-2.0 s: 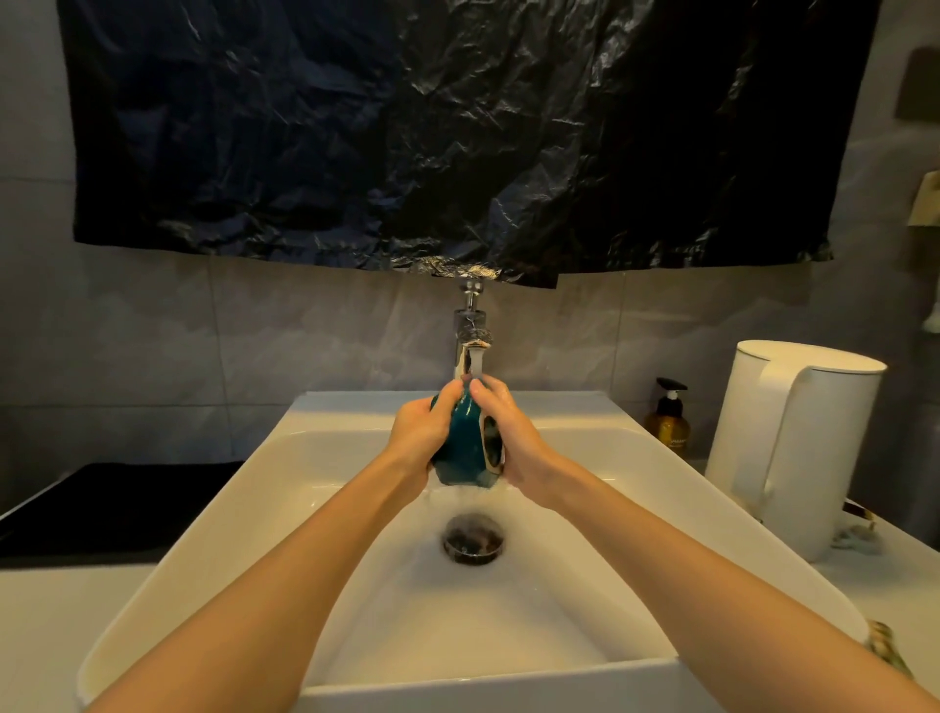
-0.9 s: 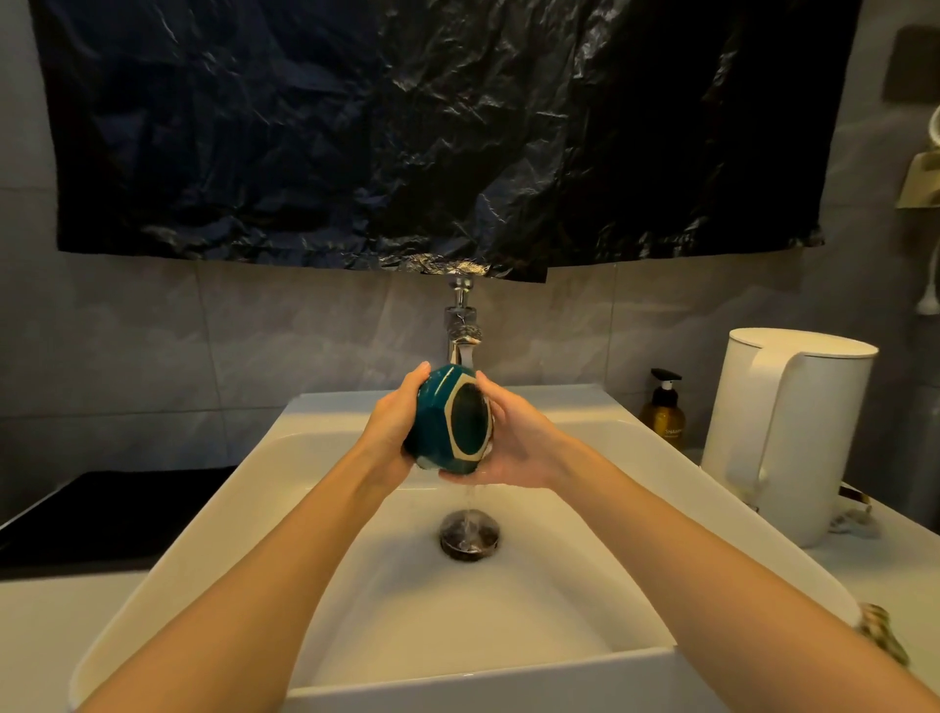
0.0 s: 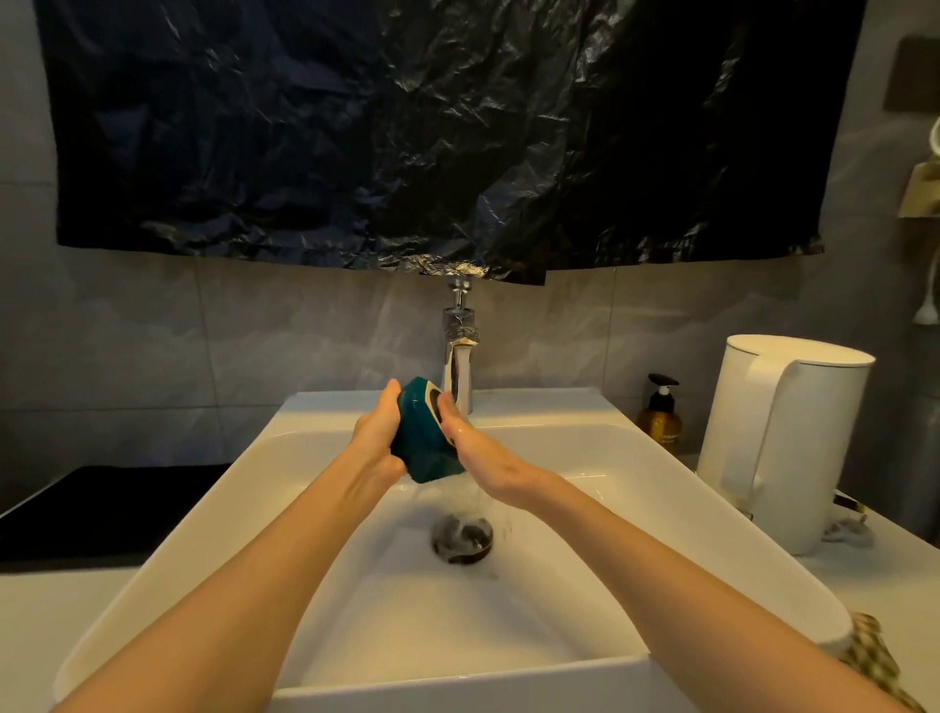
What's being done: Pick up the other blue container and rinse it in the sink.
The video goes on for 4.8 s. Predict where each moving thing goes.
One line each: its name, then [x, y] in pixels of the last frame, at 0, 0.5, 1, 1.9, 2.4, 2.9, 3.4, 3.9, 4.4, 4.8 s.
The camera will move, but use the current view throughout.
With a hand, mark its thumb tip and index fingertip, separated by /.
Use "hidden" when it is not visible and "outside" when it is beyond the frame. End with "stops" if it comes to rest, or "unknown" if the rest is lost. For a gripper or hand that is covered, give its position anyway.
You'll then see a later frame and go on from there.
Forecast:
teal faceted ceramic container: [427, 431] [443, 440] [441, 439] [464, 449] [505, 440] [469, 460] [446, 456] [454, 460] [481, 465] [500, 412]
left hand: [402, 381]/[419, 402] [421, 387]/[444, 406] [420, 387]/[439, 407] [477, 402]/[476, 417] [509, 456]/[500, 449] [459, 472]/[458, 462] [437, 459]/[424, 450] [440, 459]/[426, 447] [464, 451]/[463, 418] [486, 439]/[484, 382]
right hand: [435, 398]/[407, 418] [453, 416]/[436, 423] [445, 427]/[429, 440] [511, 405]/[494, 428] [521, 441]/[514, 430] [482, 448]/[478, 440] [466, 306]/[450, 252] [477, 339]/[461, 299] [495, 460]/[496, 451] [509, 429]/[517, 380]

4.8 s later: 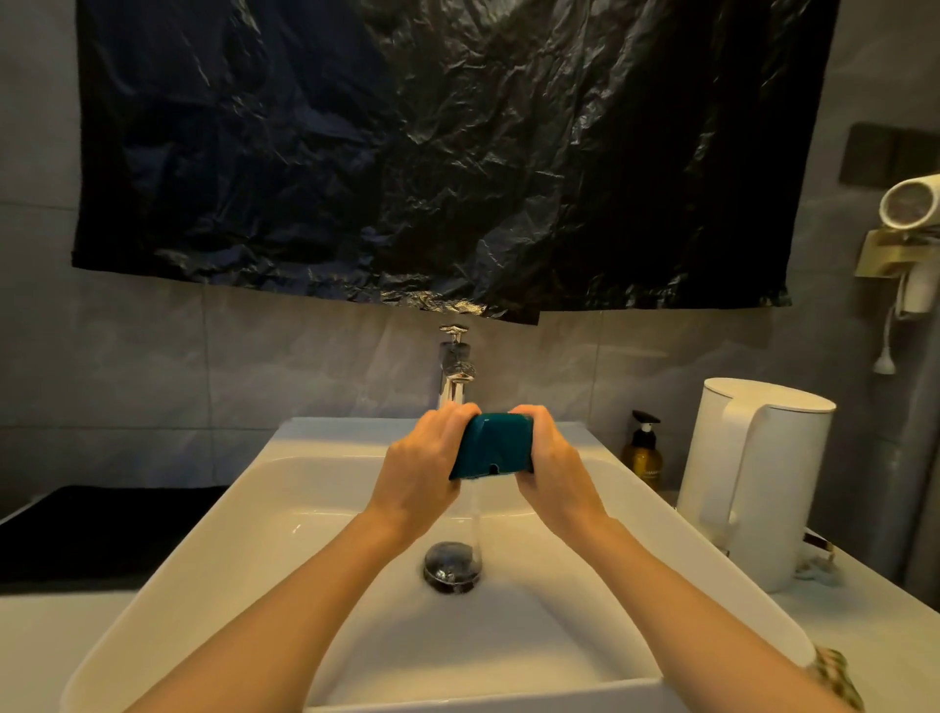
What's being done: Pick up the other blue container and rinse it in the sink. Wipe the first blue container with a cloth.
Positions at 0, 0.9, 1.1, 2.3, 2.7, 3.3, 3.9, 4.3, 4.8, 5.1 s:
teal faceted ceramic container: [493, 444] [470, 484] [425, 478] outside outside outside stops
teal faceted ceramic container: hidden hidden hidden outside outside outside outside outside [454, 449] [535, 459]
left hand: [479, 470]/[480, 415] [447, 478]/[448, 447] [404, 486]/[402, 465] outside outside outside outside outside [427, 477]/[435, 382] [497, 504]/[527, 414]
right hand: [501, 461]/[510, 414] [490, 455]/[484, 452] [451, 446]/[454, 407] outside outside outside outside [46, 499]/[67, 501] [490, 455]/[487, 395] [541, 473]/[558, 411]

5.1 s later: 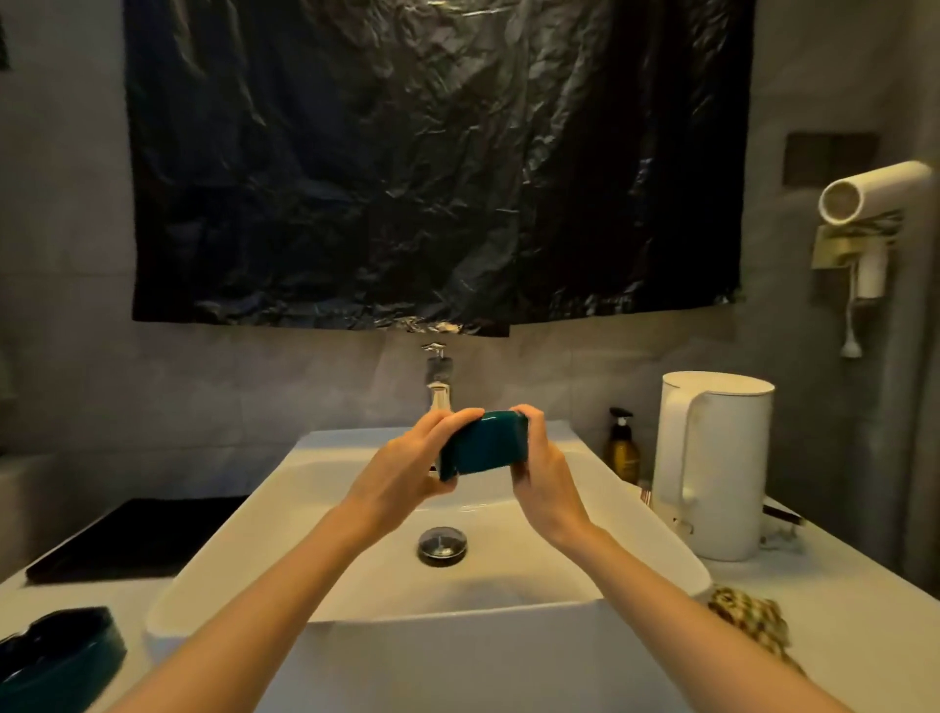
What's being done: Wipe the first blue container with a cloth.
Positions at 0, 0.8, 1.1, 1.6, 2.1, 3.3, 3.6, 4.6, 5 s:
teal faceted ceramic container: [485, 444] [490, 447] [481, 457] [486, 481] [470, 460] [455, 465] [447, 456] stops
yellow checkered cloth: [752, 619] [752, 619] [752, 619] [750, 636] [572, 435] [459, 448] [452, 470] [450, 471] [448, 461]
left hand: [462, 483]/[476, 409] [479, 458]/[469, 404] [464, 458]/[459, 418] [473, 475]/[469, 440] [451, 443]/[449, 423] [444, 442]/[448, 422] [430, 437]/[432, 416] [432, 437]/[437, 423] [426, 437]/[427, 418]
right hand: [499, 458]/[509, 407] [528, 434]/[527, 410] [580, 424]/[564, 411] [709, 611]/[716, 602] [583, 424]/[577, 414] [472, 457]/[464, 448] [460, 461]/[457, 475] [456, 507]/[432, 458] [457, 489]/[457, 465]

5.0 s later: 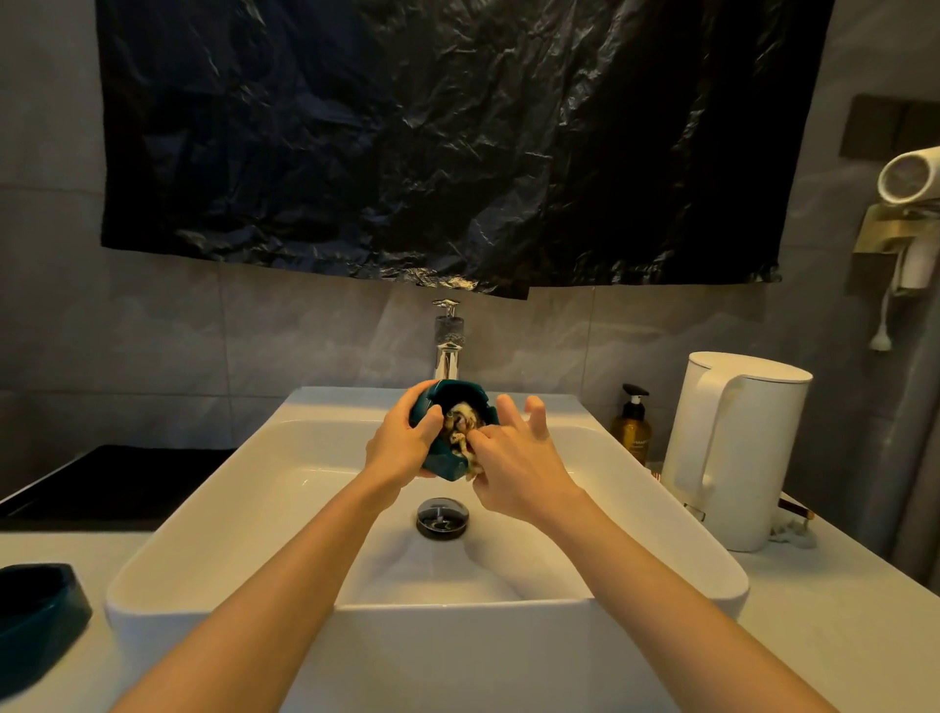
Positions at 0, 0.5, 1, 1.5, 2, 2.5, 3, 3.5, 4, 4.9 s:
teal faceted ceramic container: [451, 428] [454, 423] [454, 423] [452, 416] [443, 410] [453, 405] [454, 399] [485, 417] [474, 420] [482, 428]
yellow checkered cloth: [463, 432] [462, 448] [459, 454] [461, 422] [486, 402] [503, 421] [483, 436] [503, 446] [495, 462] [490, 462]
left hand: [434, 403]/[436, 382] [438, 398]/[441, 376] [439, 400]/[444, 376] [434, 394]/[436, 367] [423, 391]/[422, 364] [437, 383]/[439, 359] [441, 382]/[441, 351] [477, 413]/[481, 370] [464, 403]/[466, 369] [470, 414]/[476, 376]
right hand: [466, 462]/[466, 436] [462, 464]/[447, 445] [468, 478]/[449, 446] [482, 473]/[483, 436] [523, 397]/[511, 403] [516, 410]/[524, 398] [483, 408]/[519, 391] [502, 421]/[532, 386] [488, 438]/[515, 417] [488, 454]/[496, 440]

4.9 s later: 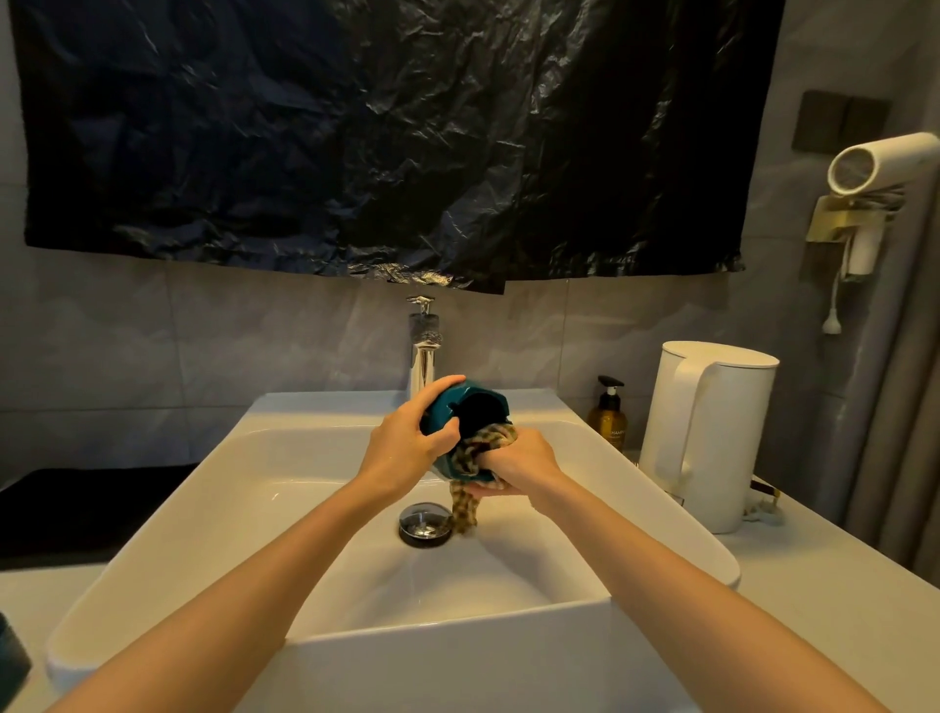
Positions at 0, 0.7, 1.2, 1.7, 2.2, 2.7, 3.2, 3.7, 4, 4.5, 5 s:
teal faceted ceramic container: [466, 428] [456, 431] [468, 442] [469, 463] [464, 463] [464, 464] [468, 426] [463, 451] [461, 464] [452, 462] [459, 489]
yellow checkered cloth: [476, 463] [473, 466] [488, 487] [480, 465] [478, 465] [491, 481] [485, 471] [490, 466] [488, 472] [482, 465] [497, 501]
left hand: [453, 415]/[457, 374] [443, 413]/[446, 375] [457, 426]/[461, 386] [465, 433]/[478, 406] [459, 433]/[472, 406] [460, 437]/[471, 409] [467, 432]/[453, 371] [462, 436]/[465, 393] [461, 440]/[471, 412] [452, 427]/[459, 409] [465, 455]/[480, 437]
right hand: [472, 455]/[478, 440] [456, 448]/[474, 426] [467, 458]/[495, 423] [482, 417]/[481, 376] [487, 419]/[490, 389] [489, 442]/[489, 395] [496, 432]/[495, 416] [488, 420]/[487, 420] [486, 435]/[477, 430] [475, 428]/[480, 448] [491, 466]/[476, 455]

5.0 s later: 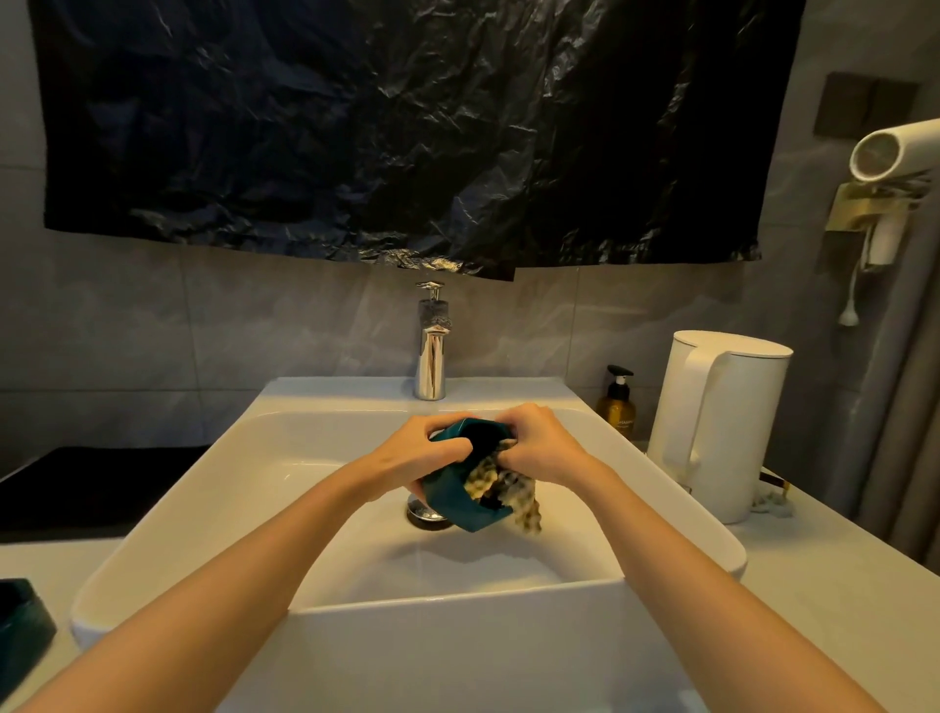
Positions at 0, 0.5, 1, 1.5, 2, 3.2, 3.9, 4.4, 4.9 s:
teal faceted ceramic container: [467, 472] [473, 425] [473, 447] [469, 452] [480, 471] [473, 425] [463, 454] [472, 441] [504, 405]
yellow checkered cloth: [504, 485] [502, 449] [496, 454] [496, 457] [489, 472] [501, 453] [491, 462] [498, 459] [519, 413]
left hand: [473, 439]/[488, 421] [482, 423]/[462, 379] [470, 432]/[476, 394] [469, 434]/[475, 401] [474, 440]/[481, 414] [473, 419]/[453, 389] [461, 421]/[465, 405] [468, 415]/[468, 393] [475, 389]/[505, 413]
right hand: [499, 451]/[484, 440] [509, 409]/[511, 424] [499, 410]/[503, 414] [489, 414]/[498, 424] [472, 420]/[495, 415] [508, 411]/[511, 420] [489, 422]/[481, 417] [505, 423]/[498, 435] [531, 393]/[539, 376]

